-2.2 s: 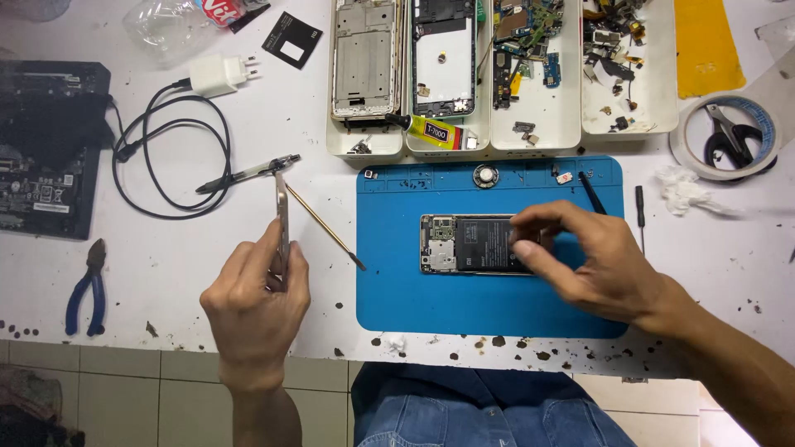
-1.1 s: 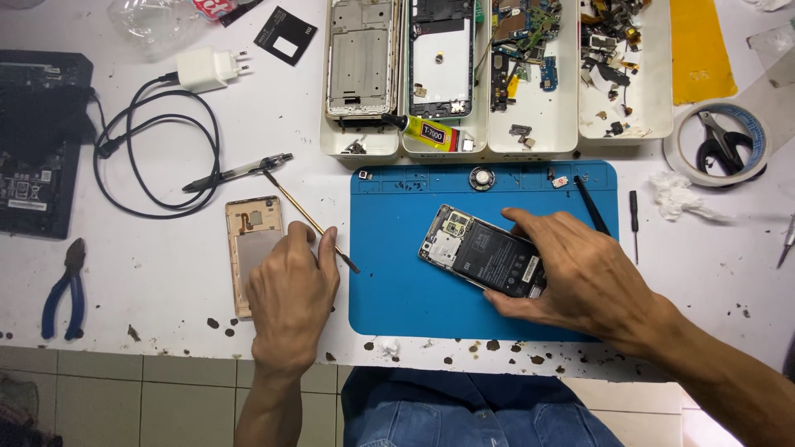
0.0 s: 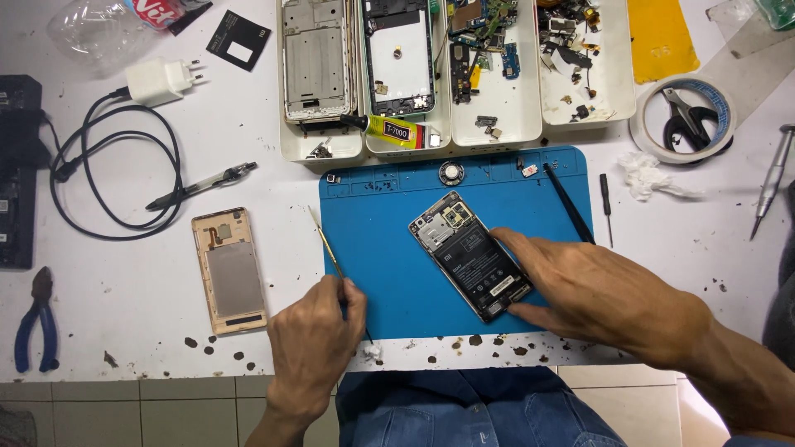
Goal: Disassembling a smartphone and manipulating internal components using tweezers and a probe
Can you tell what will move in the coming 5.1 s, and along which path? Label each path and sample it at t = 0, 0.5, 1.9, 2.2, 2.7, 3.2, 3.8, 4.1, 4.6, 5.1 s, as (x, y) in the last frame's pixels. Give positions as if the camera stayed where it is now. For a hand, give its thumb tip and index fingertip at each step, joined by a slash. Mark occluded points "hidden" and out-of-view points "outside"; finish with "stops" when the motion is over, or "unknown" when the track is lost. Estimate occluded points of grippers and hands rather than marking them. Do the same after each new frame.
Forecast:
opened smartphone with black battery: (470, 256) (447, 258) stops
thin metal pry tool: (340, 276) (352, 278) (362, 297) stops
black tweezers: (571, 209) (571, 209) (560, 186) (555, 184) (577, 212) stops
small black screwdriver: (606, 206) (606, 206) hidden hidden (608, 205) (603, 170) (500, 174) (488, 179) (480, 183) (509, 189)
left hand: (350, 284)/(341, 305) (360, 291)/(351, 305) (442, 246)/(439, 195) (460, 242)/(457, 183) (457, 239)/(461, 179) (413, 244)/(411, 202) (462, 249)/(452, 190) (463, 248)/(449, 185) (469, 250)/(447, 186) (462, 244)/(450, 183)
right hand: (508, 317)/(489, 237) (477, 330)/(451, 231) (543, 209)/(557, 175) (549, 204)/(560, 183) (608, 187)/(633, 174) (596, 182)/(611, 156) (500, 184)/(505, 172) (495, 188)/(492, 173) (482, 189)/(480, 178) (501, 196)/(504, 186)

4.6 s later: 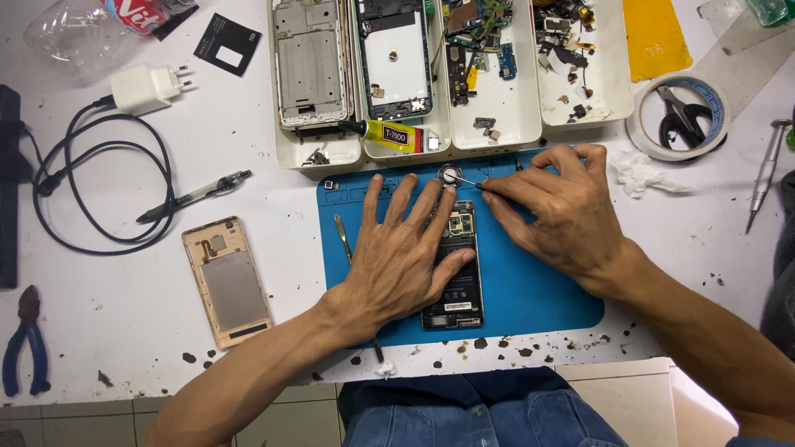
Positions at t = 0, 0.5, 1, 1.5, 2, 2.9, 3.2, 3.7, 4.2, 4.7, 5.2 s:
thin metal pry tool: (344, 241) (344, 241) (362, 291) (352, 293) (344, 294) (304, 266) (306, 264) (303, 287) stops
black tweezers: (580, 213) (580, 213) (580, 213) (580, 213) (580, 213) (580, 213) (580, 213) (569, 207) (552, 215) (501, 273) (365, 248)
small black screwdriver: (484, 187) (515, 194) (544, 180) (478, 187) (476, 191) (528, 179) (546, 175) (604, 211) (599, 219) (569, 207) (536, 195)
left hand: (475, 255)/(451, 191) (468, 250)/(454, 188) (371, 260)/(338, 266) (349, 262)/(331, 267) (332, 251)/(323, 269) (303, 225)/(294, 241) (314, 225)/(288, 235) (347, 232)/(326, 242) (435, 250)/(441, 208) (474, 281)/(465, 272) (333, 236)/(346, 230)
right hand: (485, 193)/(484, 182) (506, 200)/(509, 191) (532, 192)/(528, 178) (486, 201)/(475, 180) (480, 201)/(468, 186) (496, 203)/(458, 177) (567, 180)/(544, 172) (576, 233)/(597, 220) (565, 235)/(560, 232) (528, 276)/(522, 273) (526, 208)/(494, 191)

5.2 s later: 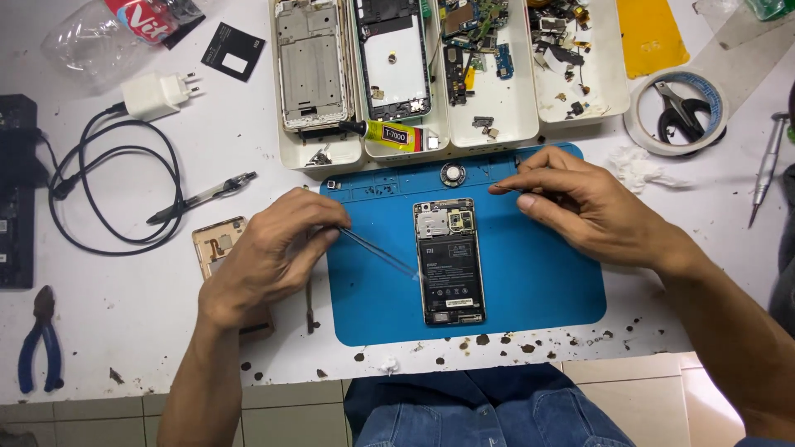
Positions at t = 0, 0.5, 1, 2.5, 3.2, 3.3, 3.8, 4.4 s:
black tweezers: (366, 243) (361, 248) (366, 234) (363, 257) (381, 269) (381, 268) (365, 214) (365, 214)
small black screwdriver: (534, 190) (525, 198) (516, 182) (425, 181) stops
left hand: (335, 232)/(348, 226) (334, 235)/(347, 234) (336, 226)/(346, 222) (367, 225)/(374, 201) (383, 228)/(390, 211) (383, 228)/(390, 214) (421, 275)/(422, 256) (433, 318)/(425, 251)
right hand: (524, 203)/(493, 186) (520, 217)/(508, 177) (515, 189)/(502, 163) (423, 175)/(418, 161) (419, 177)/(414, 165) (418, 178)/(413, 166) stops

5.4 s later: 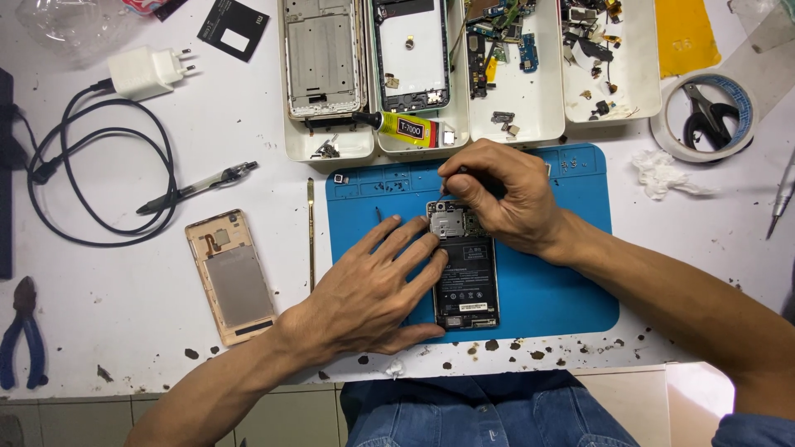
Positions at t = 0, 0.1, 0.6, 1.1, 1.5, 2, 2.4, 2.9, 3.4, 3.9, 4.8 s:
black tweezers: (379, 215) (379, 215) (379, 215) (379, 215) (379, 215) (379, 215) (379, 215) (379, 215) (379, 215) (395, 272) (394, 261)
small black screwdriver: (457, 179) (449, 184) (446, 184) (448, 187) (442, 192) (440, 186) (436, 195) (434, 196) (436, 195) hidden hidden
left hand: (447, 330)/(447, 254) (448, 331)/(446, 255) (446, 332)/(447, 255) (447, 333)/(445, 257) (445, 331)/(446, 255) (449, 332)/(445, 256) (448, 331)/(446, 256) (449, 329)/(446, 256) (429, 309)/(442, 256) (413, 281)/(434, 261) (374, 255)/(391, 251)
right hand: (450, 174)/(440, 169) (441, 180)/(432, 172) (442, 176)/(430, 173) (429, 186)/(424, 182) (424, 192)/(426, 190) (423, 185)/(425, 181) (416, 196)/(419, 193) (415, 196)/(418, 195) (420, 205)/(418, 170) (420, 205)/(412, 189) (424, 201)/(418, 187)

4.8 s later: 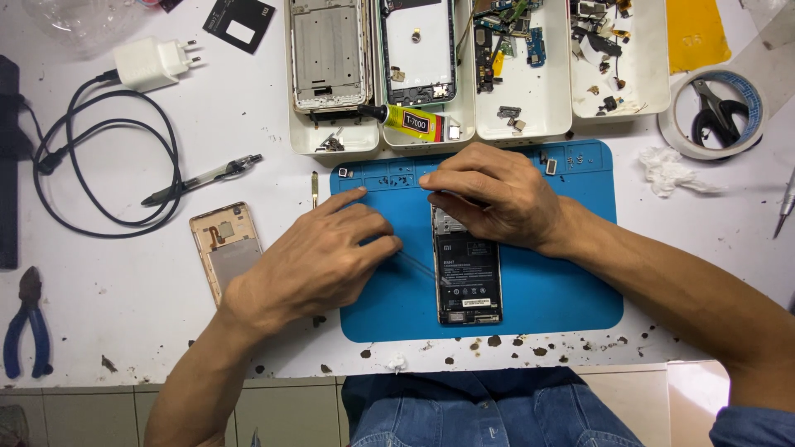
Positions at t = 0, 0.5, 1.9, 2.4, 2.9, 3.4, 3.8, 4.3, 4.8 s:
black tweezers: (400, 253) (376, 205) (388, 207) stops
left hand: (379, 248)/(395, 244) (362, 215)/(358, 205) (366, 209)/(374, 208) stops

